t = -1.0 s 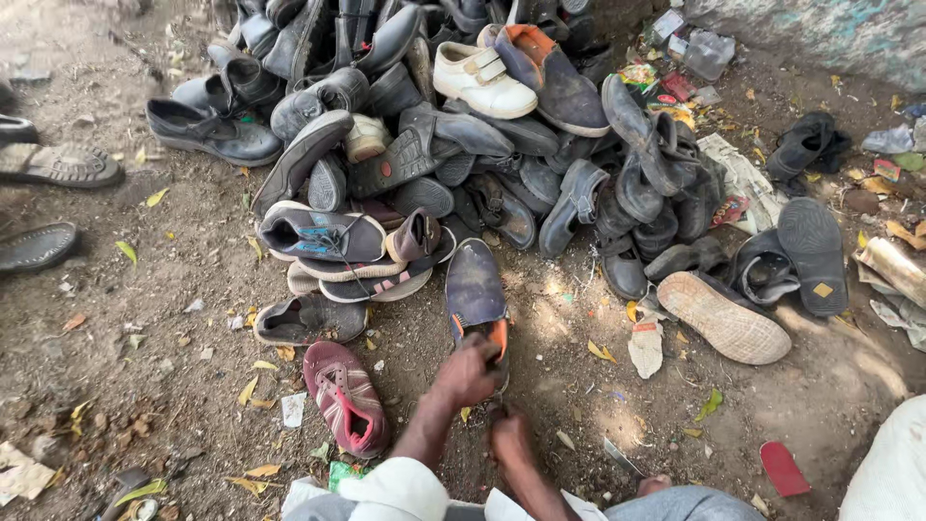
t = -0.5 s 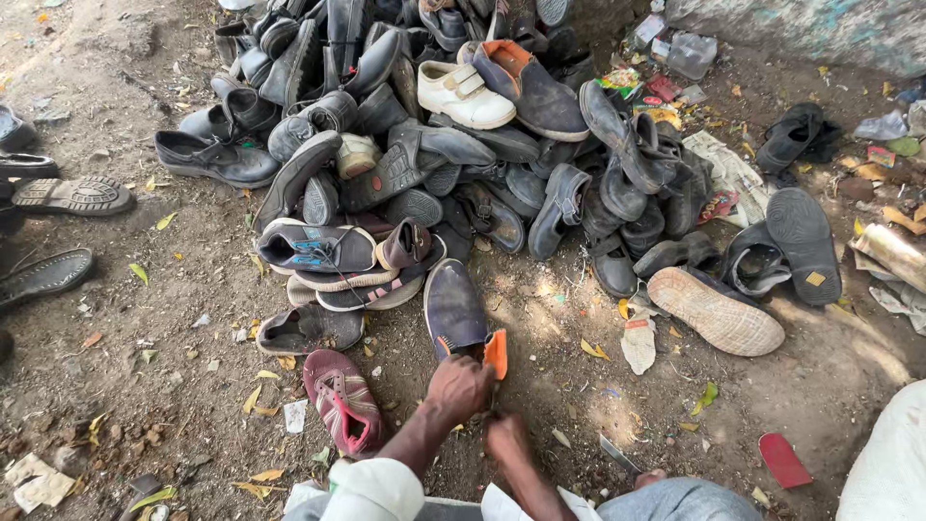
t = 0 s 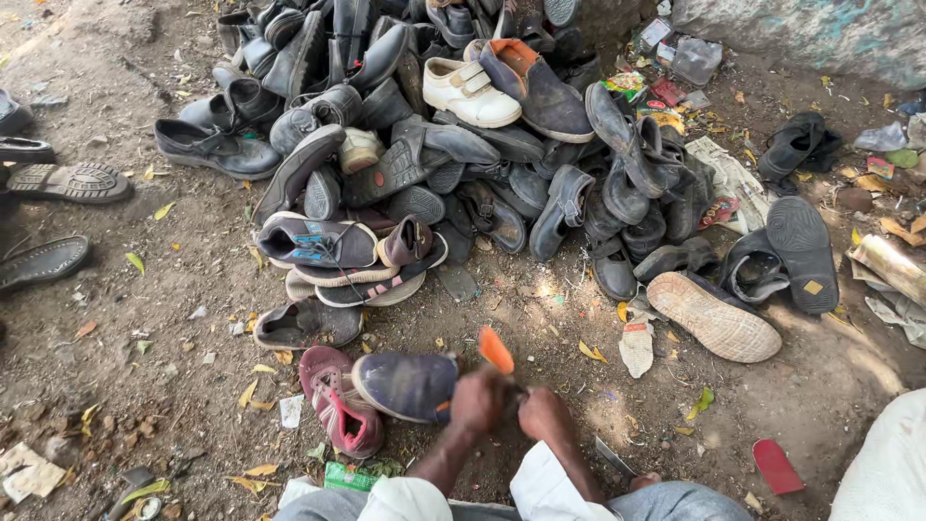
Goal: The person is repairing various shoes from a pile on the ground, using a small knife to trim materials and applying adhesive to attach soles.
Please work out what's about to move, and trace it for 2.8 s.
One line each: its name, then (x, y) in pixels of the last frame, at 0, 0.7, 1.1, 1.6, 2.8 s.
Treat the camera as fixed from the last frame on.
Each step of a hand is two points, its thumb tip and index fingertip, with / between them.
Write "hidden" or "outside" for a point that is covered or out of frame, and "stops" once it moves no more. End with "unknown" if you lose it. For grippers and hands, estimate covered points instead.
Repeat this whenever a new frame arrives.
small knife: (518, 392) (507, 389) (494, 408) (492, 397) (483, 403)
left hand: (509, 388)/(497, 386) (487, 353)/(480, 360) (477, 345)/(469, 360) (472, 346)/(464, 364) (478, 402)/(458, 398)
right hand: (522, 401)/(515, 392) (506, 393)/(512, 404) (492, 411)/(495, 418) (486, 413)/(485, 415) (485, 403)/(484, 406)

